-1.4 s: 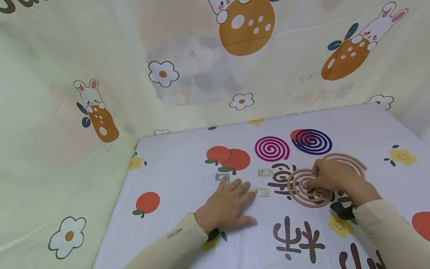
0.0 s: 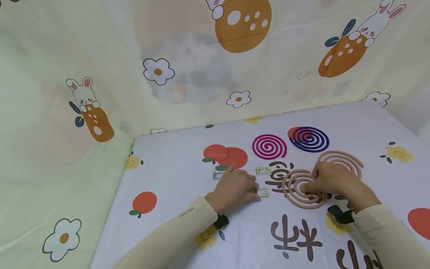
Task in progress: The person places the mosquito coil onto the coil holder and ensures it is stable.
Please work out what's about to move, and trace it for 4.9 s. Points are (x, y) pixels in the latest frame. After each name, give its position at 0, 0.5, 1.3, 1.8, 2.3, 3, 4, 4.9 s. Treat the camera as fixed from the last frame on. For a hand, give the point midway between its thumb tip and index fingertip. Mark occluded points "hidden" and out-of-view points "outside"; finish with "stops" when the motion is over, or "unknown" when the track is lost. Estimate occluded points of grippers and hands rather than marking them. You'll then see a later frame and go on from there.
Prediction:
tan mosquito coil: (305, 189) (304, 189) (303, 192) (300, 195) (298, 197) (295, 198) (288, 198) (275, 200)
gold metal coil holder: (261, 193) (261, 192) (262, 201) (262, 205) (262, 207) stops
left hand: (265, 192) (266, 192) (265, 199) (265, 203) (265, 204) (265, 206) (262, 217) (264, 225)
right hand: (312, 184) (311, 185) (309, 183) (310, 181) (308, 184) (305, 183) (294, 180) (282, 183)

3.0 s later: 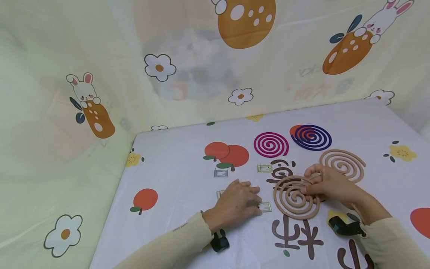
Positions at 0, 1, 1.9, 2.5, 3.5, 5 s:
tan mosquito coil: (297, 197) (290, 197) (277, 199) (268, 199) (264, 201) (262, 202)
left hand: (266, 204) (263, 215) (265, 223) stops
right hand: (307, 182) (296, 179) (284, 182) (275, 183) (272, 185) (270, 187)

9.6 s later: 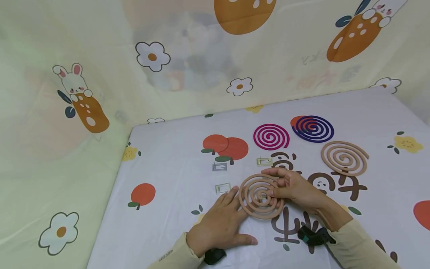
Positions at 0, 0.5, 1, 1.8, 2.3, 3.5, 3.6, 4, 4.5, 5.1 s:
right hand: (270, 181) (270, 181) (270, 181) (269, 182) (269, 182) (269, 183) (269, 183) (269, 184) (269, 182) (273, 194)

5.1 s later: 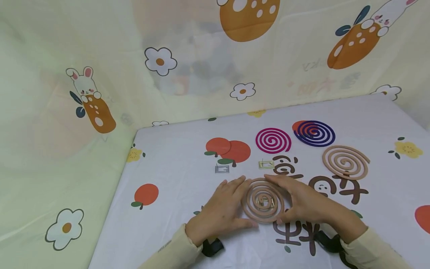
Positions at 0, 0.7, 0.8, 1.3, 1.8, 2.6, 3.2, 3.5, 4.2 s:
tan mosquito coil: (263, 200) (260, 200) (259, 200) (256, 192) (252, 183) (247, 171) (242, 162) (239, 159) (236, 155)
gold metal coil holder: (266, 203) (263, 202) (263, 202) (260, 195) (254, 186) (248, 174) (242, 166) (240, 163) (237, 159)
left hand: (261, 200) (261, 200) (261, 199) (257, 191) (252, 182) (249, 171) (246, 162) (244, 159) (239, 154)
right hand: (275, 196) (274, 196) (274, 196) (270, 188) (265, 179) (259, 169) (254, 162) (252, 159) (248, 155)

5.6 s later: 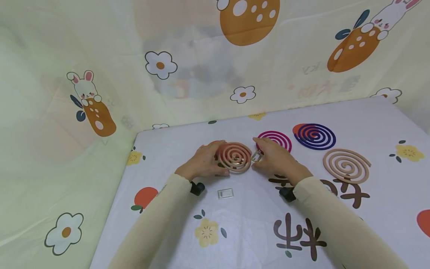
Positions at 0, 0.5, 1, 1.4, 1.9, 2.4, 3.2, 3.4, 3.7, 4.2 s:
gold metal coil holder: (257, 157) (256, 156) (256, 157) (260, 159) (261, 159) (262, 159) (263, 166) stops
silver metal coil holder: hidden (222, 172) (222, 172) (222, 172) (221, 172) (221, 173) (220, 177) (219, 178) (215, 179) (210, 187)
left hand: (235, 156) (228, 163) (227, 171) (226, 172) (226, 173) (226, 173) (224, 175) (223, 176) (218, 178) (215, 185)
right hand: (258, 151) (261, 152) (263, 151) (265, 153) (265, 154) (265, 154) (266, 159) (267, 159) (267, 157) (276, 154)

